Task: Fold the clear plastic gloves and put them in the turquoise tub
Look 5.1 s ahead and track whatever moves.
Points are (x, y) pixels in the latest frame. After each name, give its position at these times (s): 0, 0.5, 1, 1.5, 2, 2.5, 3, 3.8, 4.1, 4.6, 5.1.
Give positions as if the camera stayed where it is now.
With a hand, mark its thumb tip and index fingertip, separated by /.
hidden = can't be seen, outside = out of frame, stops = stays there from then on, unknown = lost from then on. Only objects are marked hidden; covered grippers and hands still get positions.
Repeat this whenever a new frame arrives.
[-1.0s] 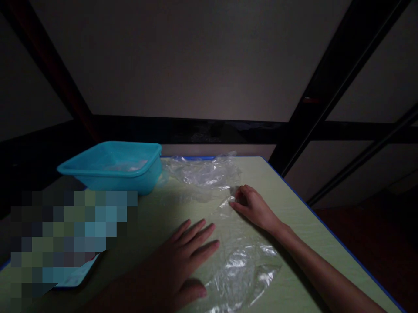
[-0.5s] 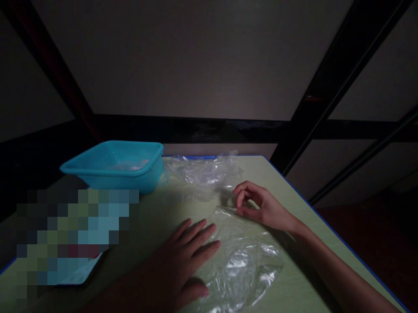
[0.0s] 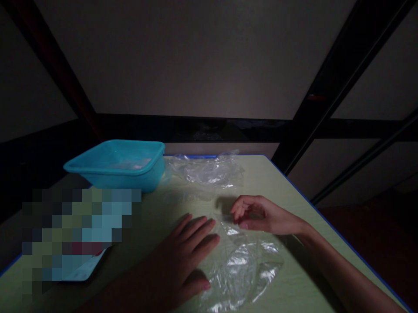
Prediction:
clear plastic glove: (232, 261) (231, 262) (230, 262) (228, 263) (226, 262) (220, 255) (221, 254) (225, 258) (227, 266) (240, 278) (240, 281)
left hand: (204, 287)/(221, 243) (204, 277)/(218, 242) (201, 271)/(216, 239) (198, 264)/(212, 223) (193, 263)/(207, 223) (192, 257)/(204, 219) (193, 257)/(204, 219) (201, 266)/(214, 238) (203, 276)/(216, 251) outside/(226, 289) outside/(226, 294)
right hand: (238, 229)/(231, 218) (230, 219)/(222, 216) (230, 222)/(223, 220) (236, 210)/(230, 211) (245, 224)/(246, 223) (276, 263)/(251, 251) (283, 250)/(262, 239) (254, 215)/(251, 219) (253, 217)/(246, 217) (245, 214)/(237, 214) (243, 215)/(234, 215)

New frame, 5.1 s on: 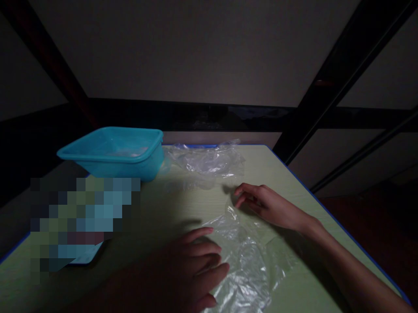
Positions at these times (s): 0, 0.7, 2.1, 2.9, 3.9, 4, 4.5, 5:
clear plastic glove: (240, 264) (245, 267) (229, 263) (224, 263) (223, 253) (222, 253) (222, 253) (227, 245)
left hand: (216, 303)/(226, 276) outside/(245, 304) (199, 241)/(215, 227) outside/(211, 256) (192, 273)/(203, 266) (193, 273)/(203, 266) (193, 270)/(204, 273) (190, 248)/(200, 256)
right hand: (244, 203)/(235, 203) (234, 216)/(211, 207) (243, 200)/(226, 197) outside/(228, 299) (265, 283)/(238, 259) (265, 283)/(238, 261) (264, 283)/(237, 265) (257, 246)/(247, 257)

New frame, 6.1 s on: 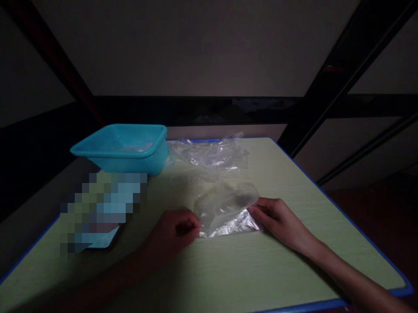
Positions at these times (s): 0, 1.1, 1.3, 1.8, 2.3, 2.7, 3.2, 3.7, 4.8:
left hand: (198, 229)/(197, 235) (199, 227)/(194, 204) (198, 230)/(195, 205) (198, 228)/(196, 205) (198, 225)/(193, 204) (199, 228)/(194, 204) (195, 228)/(197, 210) (197, 248)/(215, 220) (192, 232)/(201, 199)
right hand: (246, 209)/(252, 221) (251, 211)/(252, 189) (250, 212)/(251, 190) (247, 220)/(245, 192) (256, 212)/(257, 188) (255, 213)/(252, 189) (258, 215)/(249, 202) (246, 280)/(225, 219) unknown

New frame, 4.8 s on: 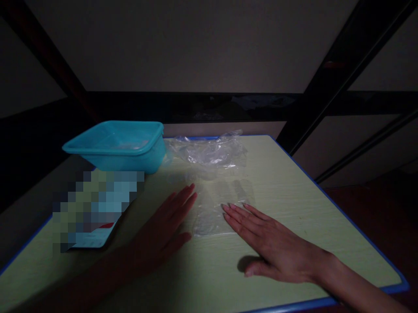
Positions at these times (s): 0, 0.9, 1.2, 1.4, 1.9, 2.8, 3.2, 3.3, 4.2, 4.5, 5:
clear plastic glove: (222, 205) (223, 236) (223, 238) (226, 236) (226, 237) (229, 231) (230, 230) (230, 230) (225, 227) stops
left hand: (189, 230)/(198, 198) (187, 225)/(197, 196) (198, 257)/(210, 214) (199, 267)/(215, 219) (200, 267)/(216, 219) (203, 272)/(216, 224) (206, 268)/(219, 223) (207, 282)/(224, 234) (208, 311)/(230, 252) outside/(229, 251) (204, 277)/(219, 223)

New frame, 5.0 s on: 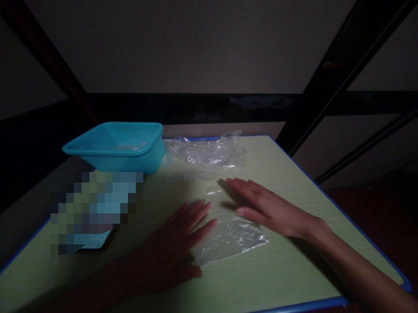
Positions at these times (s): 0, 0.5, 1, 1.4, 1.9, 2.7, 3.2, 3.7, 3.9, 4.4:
clear plastic glove: (226, 226) (225, 226) (223, 225) (224, 224) (224, 223) (223, 216) (221, 282) (210, 243) (211, 243) (219, 223)
left hand: (203, 278)/(218, 223) (184, 221)/(192, 196) (185, 223)/(193, 201) (185, 220)/(192, 202) (201, 269)/(206, 242) (192, 238)/(198, 242) (179, 272)/(179, 273) (190, 212)/(182, 217) (191, 213)/(180, 218) (174, 193)/(169, 190)
right hand: (238, 215)/(226, 184) (254, 194)/(238, 182) (236, 240)/(236, 237) (235, 251)/(246, 255) (238, 254)/(245, 256) (250, 221)/(248, 227) (264, 251)/(265, 259) (229, 209)/(225, 197) (230, 208)/(225, 203) (244, 202)/(240, 202)

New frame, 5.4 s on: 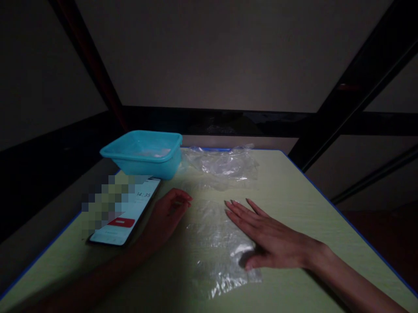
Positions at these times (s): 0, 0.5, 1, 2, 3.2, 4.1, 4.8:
clear plastic glove: (221, 245) (226, 234) (230, 238) (229, 231) (230, 221) (229, 214) (228, 213)
left hand: (187, 203)/(189, 202) (194, 222)/(202, 222) (215, 265)/(221, 264) (212, 289)/(220, 250) (205, 239)/(215, 240) (203, 225)/(200, 209) (197, 222)/(197, 200)
right hand: (242, 270)/(224, 211) (249, 265)/(233, 221) (258, 275)/(278, 279) (264, 266)/(271, 278) (253, 234)/(260, 246) (245, 209)/(254, 215) (246, 208)/(253, 212)

